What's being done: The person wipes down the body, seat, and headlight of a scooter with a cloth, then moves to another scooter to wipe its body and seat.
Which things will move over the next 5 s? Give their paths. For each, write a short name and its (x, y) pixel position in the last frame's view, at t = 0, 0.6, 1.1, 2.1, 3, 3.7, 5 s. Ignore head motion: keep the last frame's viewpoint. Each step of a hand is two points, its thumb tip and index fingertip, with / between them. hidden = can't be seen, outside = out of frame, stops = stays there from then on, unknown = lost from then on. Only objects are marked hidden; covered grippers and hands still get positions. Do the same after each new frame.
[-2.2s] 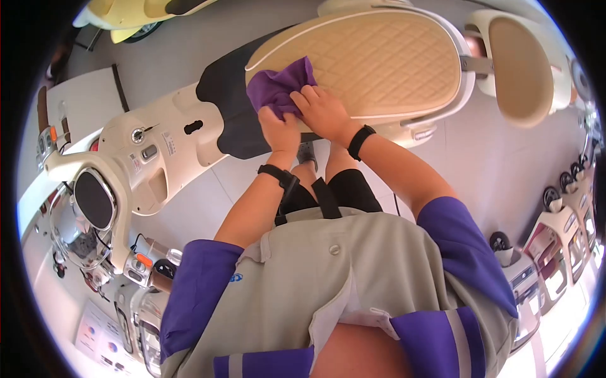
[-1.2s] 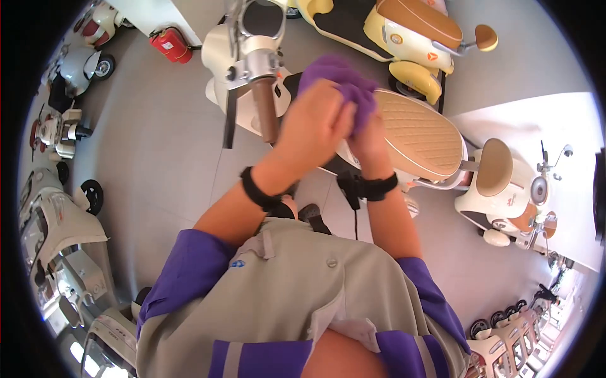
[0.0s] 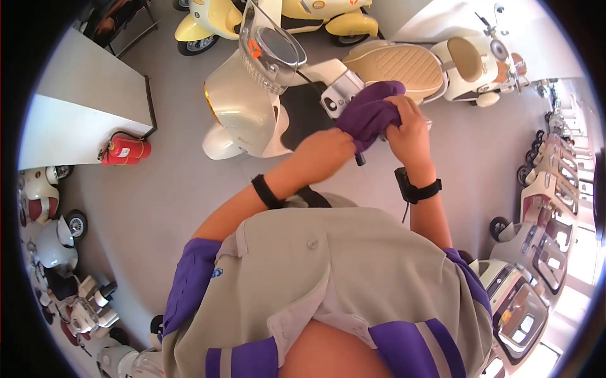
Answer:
purple cleaning cloth: (369, 114) (379, 125) (328, 82) (253, 40) (278, 79) (266, 15) (264, 9)
left hand: (345, 157)/(347, 153) (352, 156)/(352, 150) (298, 100)/(294, 94) (247, 36)/(243, 20) (259, 82)/(263, 70) (252, 45)/(252, 39) (245, 43)/(240, 34)
right hand: (387, 120)/(385, 100) (391, 132)/(398, 115) (343, 91)/(343, 71) (250, 65)/(257, 39) (281, 94)/(279, 74) (297, 4)/(279, 13) (290, 10)/(278, 13)

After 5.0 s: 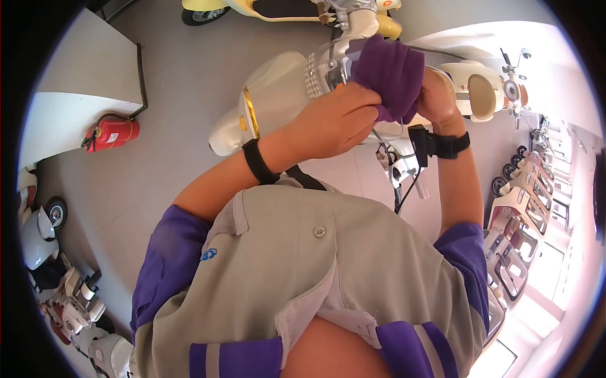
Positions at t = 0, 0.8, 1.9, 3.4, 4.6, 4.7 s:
purple cleaning cloth: (390, 76) (374, 138) (410, 121) (417, 130) (342, 64) (323, 66)
left hand: (369, 124)/(373, 117) (351, 160)/(361, 133) (358, 156)/(369, 148) (376, 172)/(383, 168) (325, 67)/(343, 42) (310, 73)/(323, 51)
right hand: (406, 80)/(390, 73) (376, 146)/(395, 133) (432, 127)/(435, 102) (428, 114)/(417, 98) (329, 76)/(355, 59) (307, 84)/(329, 65)

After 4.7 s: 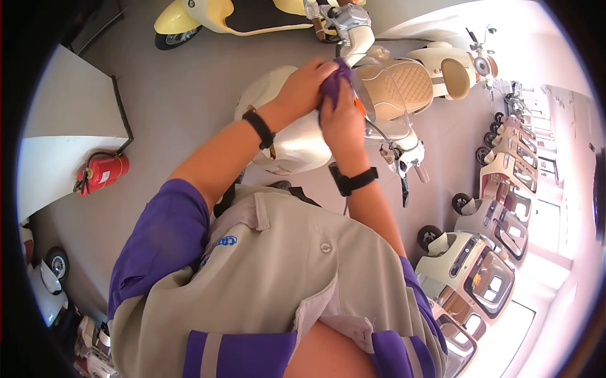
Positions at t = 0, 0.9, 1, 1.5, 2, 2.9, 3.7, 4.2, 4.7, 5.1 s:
purple cleaning cloth: (336, 82) (380, 93) (380, 92) (380, 88) (377, 84) (367, 52) (309, 117) (363, 151) (389, 165) (435, 162)
left hand: (323, 89)/(334, 69) (344, 125)/(358, 121) (343, 121)/(357, 117) (346, 119)/(360, 108) (359, 115)/(373, 105) (329, 57)/(334, 49) (312, 116)/(312, 103) (339, 136)/(349, 129) (367, 160)/(377, 150) (408, 165)/(416, 161)
right hand: (325, 100)/(341, 81) (397, 85)/(373, 77) (377, 86)/(354, 79) (375, 95)/(363, 70) (370, 99)/(356, 79) (393, 59)/(376, 55) (310, 142)/(317, 131) (373, 161)/(376, 156) (402, 173)/(406, 163) (452, 151)/(456, 140)

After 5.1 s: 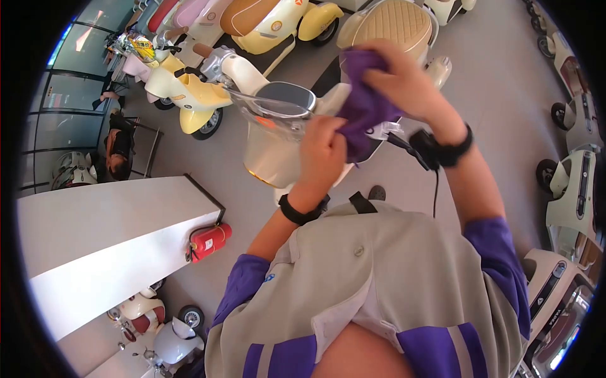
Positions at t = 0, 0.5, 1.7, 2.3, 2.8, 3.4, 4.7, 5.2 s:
purple cleaning cloth: (365, 102) (406, 115) (405, 159) (408, 153) (403, 146) (399, 136) (268, 154) (257, 150)
left hand: (337, 133)/(343, 122) (387, 143)/(392, 134) (392, 173)/(398, 171) (399, 169)/(400, 162) (373, 156)/(377, 151) (385, 145)/(386, 136) (245, 126)/(242, 123) (247, 127)/(244, 126)
right hand: (368, 70)/(361, 52) (409, 92)/(410, 77) (413, 163)/(413, 147) (410, 137)/(402, 125) (424, 121)/(416, 111) (407, 116)/(402, 107) (288, 156)/(301, 151) (270, 166)/(256, 150)

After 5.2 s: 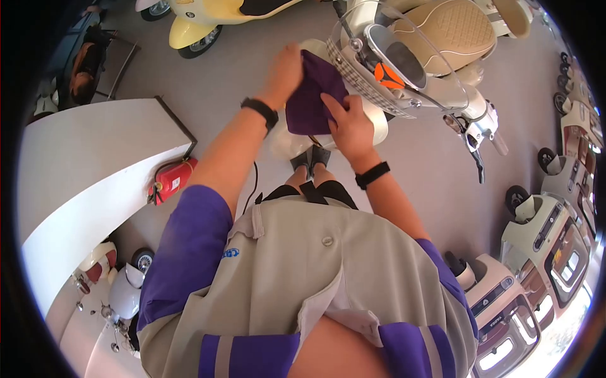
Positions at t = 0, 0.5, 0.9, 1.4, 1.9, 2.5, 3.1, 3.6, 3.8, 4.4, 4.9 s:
purple cleaning cloth: (315, 94) (333, 105) (314, 73) (308, 58) (315, 86) (336, 110) (386, 143) (340, 122) (349, 118) outside outside
left hand: (303, 58)/(298, 55) (323, 86)/(329, 70) (304, 41)/(308, 32) (306, 48)/(308, 41) (307, 75)/(307, 68) (324, 112)/(329, 100) (370, 144)/(382, 134) (328, 113)/(336, 106) (329, 100)/(342, 94) outside outside
right hand: (331, 123)/(325, 97) (334, 127)/(346, 101) (318, 87)/(324, 65) (295, 71)/(318, 51) (317, 103)/(326, 90) (337, 133)/(347, 117) (387, 150)/(392, 145) (349, 125)/(358, 120) (365, 132)/(375, 130) outside unknown

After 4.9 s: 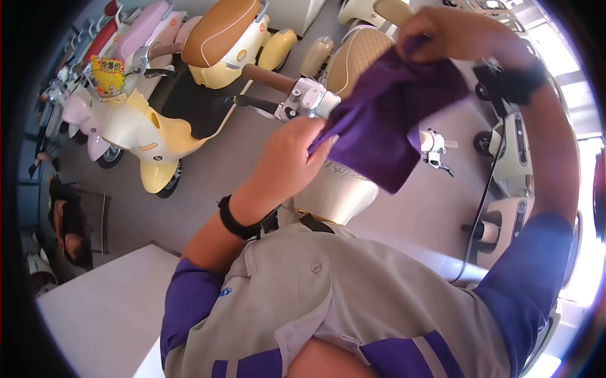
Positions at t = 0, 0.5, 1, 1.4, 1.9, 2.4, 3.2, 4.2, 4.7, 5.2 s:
purple cleaning cloth: (390, 113) (340, 112) (339, 113) (332, 122) (302, 120) (267, 113) (253, 74) (252, 69) (239, 89) (169, 130)
left hand: (331, 140)/(326, 126) (322, 148)/(330, 128) (315, 148)/(323, 133) (285, 157)/(297, 145) (263, 164)/(276, 152) (239, 155)/(245, 141) (215, 79)/(221, 73) (226, 83)/(235, 68) (221, 107)/(222, 94) (167, 121)/(167, 114)
right hand: (422, 62)/(409, 56) (349, 91)/(343, 82) (350, 91)/(349, 83) (350, 93)/(347, 86) (309, 87)/(307, 79) (284, 85)/(282, 80) (265, 80)/(253, 60) (266, 64)/(256, 60) (278, 81)/(261, 81) (205, 151)/(195, 146)

